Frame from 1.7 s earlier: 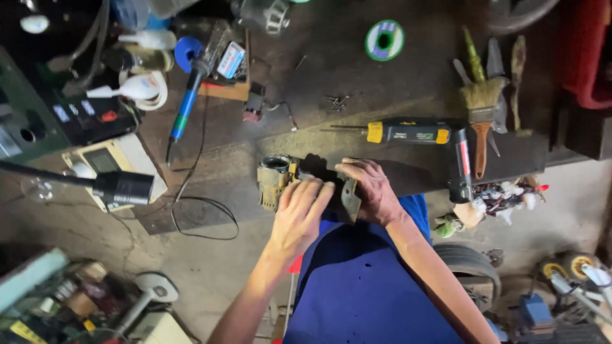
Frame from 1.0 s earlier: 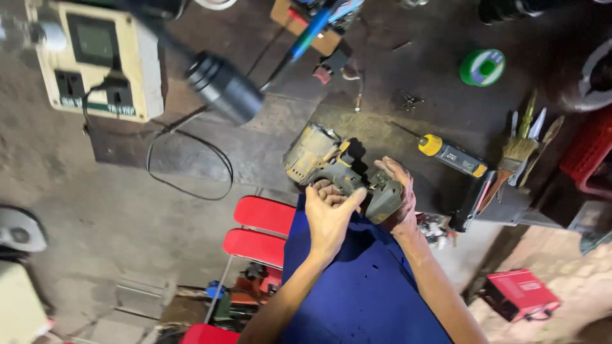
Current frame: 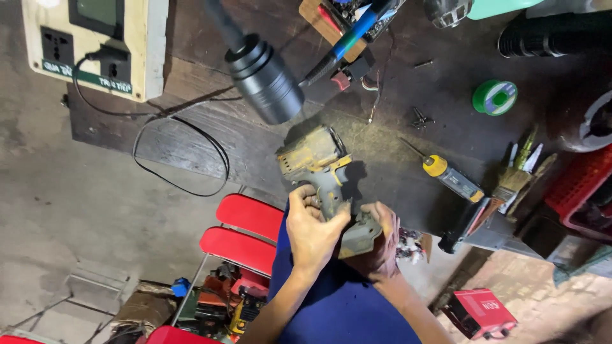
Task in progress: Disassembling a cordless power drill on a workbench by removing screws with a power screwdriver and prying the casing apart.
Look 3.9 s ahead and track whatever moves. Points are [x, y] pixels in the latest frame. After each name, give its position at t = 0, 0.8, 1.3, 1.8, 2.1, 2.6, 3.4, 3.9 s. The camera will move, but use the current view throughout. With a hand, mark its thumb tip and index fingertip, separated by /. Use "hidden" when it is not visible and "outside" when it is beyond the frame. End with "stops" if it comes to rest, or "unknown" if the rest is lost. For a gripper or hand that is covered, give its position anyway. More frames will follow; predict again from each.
yellow cordless drill body with motor: [332, 183] [314, 198] [332, 182] [330, 176] [337, 182] [341, 187] [335, 185] [314, 185]
yellow and black drill casing half: [327, 185] [309, 202] [326, 182] [326, 172] [336, 178] [342, 184] [335, 182] [317, 183]
left hand: [352, 210]/[317, 193] [328, 224]/[316, 199] [348, 208]/[320, 191] [334, 207]/[310, 175] [343, 194]/[337, 136] [330, 190]/[335, 138] [323, 191]/[327, 134] [296, 179]/[296, 130]
right hand: [344, 225]/[381, 204] [342, 243]/[345, 237] [347, 249]/[364, 204] [366, 191]/[374, 141] [355, 181]/[351, 128] [346, 183]/[349, 133] [341, 184]/[344, 135] [324, 198]/[338, 136]

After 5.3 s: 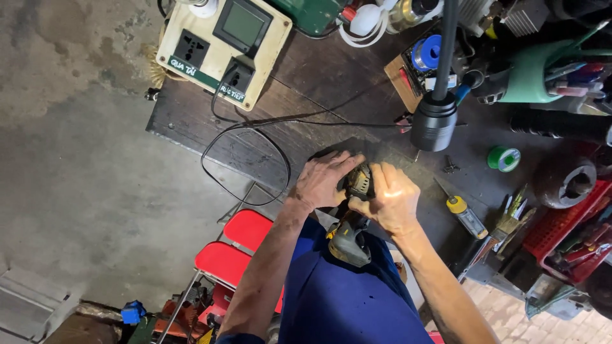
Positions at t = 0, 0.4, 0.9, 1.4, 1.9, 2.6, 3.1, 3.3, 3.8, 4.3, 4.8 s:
yellow cordless drill body with motor: [348, 210] [351, 207] [360, 203] [351, 208] [350, 209] [361, 203] [352, 195] [345, 195] [346, 170] [348, 172] [360, 175]
yellow and black drill casing half: [356, 210] [364, 205] [372, 199] [362, 207] [359, 207] [401, 235] [453, 243] [454, 254] [471, 264] [465, 251] [468, 277]
left hand: [346, 191]/[364, 153] [347, 196]/[358, 156] [383, 208]/[359, 176] [354, 198]/[365, 147] [348, 191]/[368, 154] [353, 198]/[369, 157] [348, 195]/[352, 153] [339, 196]/[338, 154] [347, 176]/[330, 142] [332, 236]/[325, 225] [363, 207]/[343, 178]
right hand: [348, 199]/[372, 169] [362, 188]/[374, 165] [379, 169]/[379, 162] [347, 199]/[369, 165] [351, 210]/[376, 169] [391, 226]/[430, 195] [461, 246]/[504, 230] [467, 255]/[503, 236] [481, 272]/[510, 245] [467, 265]/[504, 262] [467, 292]/[520, 283]

